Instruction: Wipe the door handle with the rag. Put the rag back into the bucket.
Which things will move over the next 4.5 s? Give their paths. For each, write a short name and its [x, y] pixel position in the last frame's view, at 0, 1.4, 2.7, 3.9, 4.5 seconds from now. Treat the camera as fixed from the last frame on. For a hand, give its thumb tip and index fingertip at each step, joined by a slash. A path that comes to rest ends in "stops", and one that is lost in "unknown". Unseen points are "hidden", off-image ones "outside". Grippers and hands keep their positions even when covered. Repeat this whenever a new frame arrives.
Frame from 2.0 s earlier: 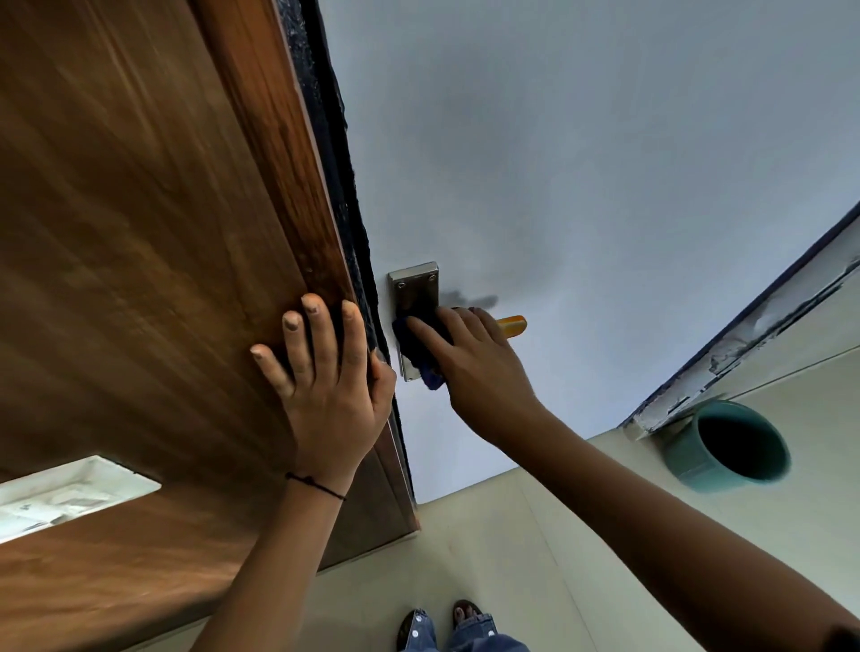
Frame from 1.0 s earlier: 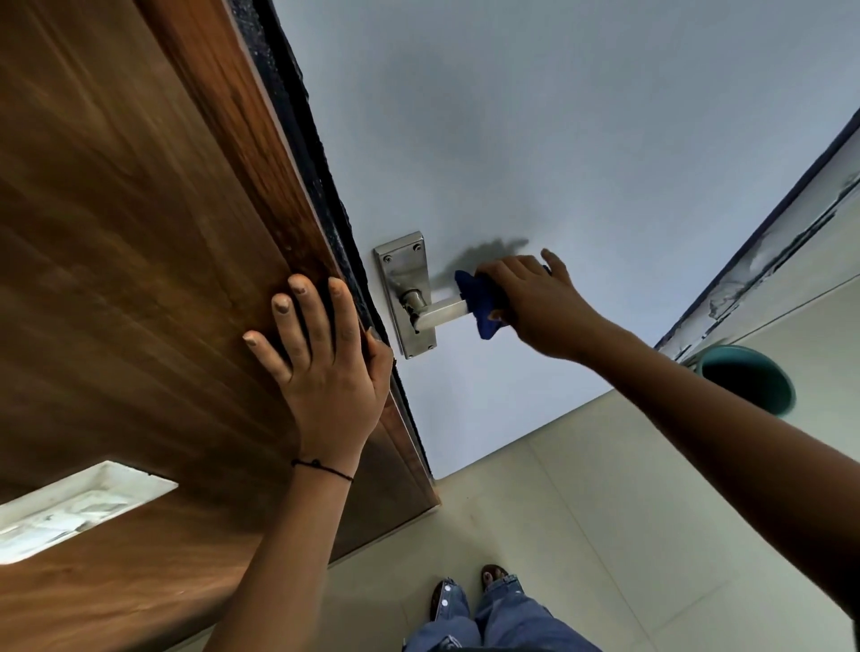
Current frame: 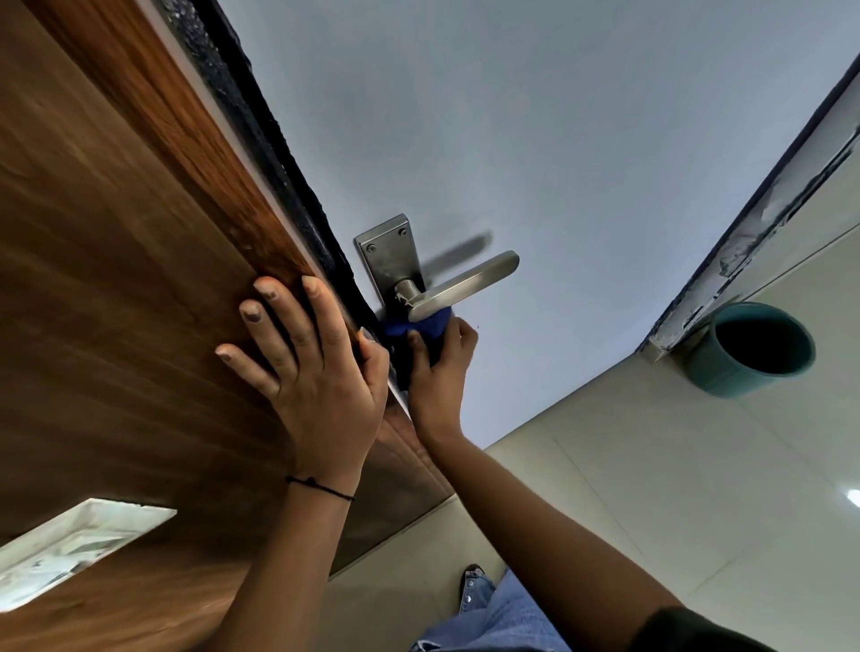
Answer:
dark blue rag: [417, 337] [417, 323] [499, 296] [795, 342] outside
left hand: [355, 325]/[294, 280] [351, 326]/[303, 278] [355, 327]/[307, 283] [786, 327]/[778, 311] outside
right hand: [415, 333]/[428, 310] [418, 346]/[416, 302] [514, 299]/[511, 248] [800, 326]/[829, 271] outside

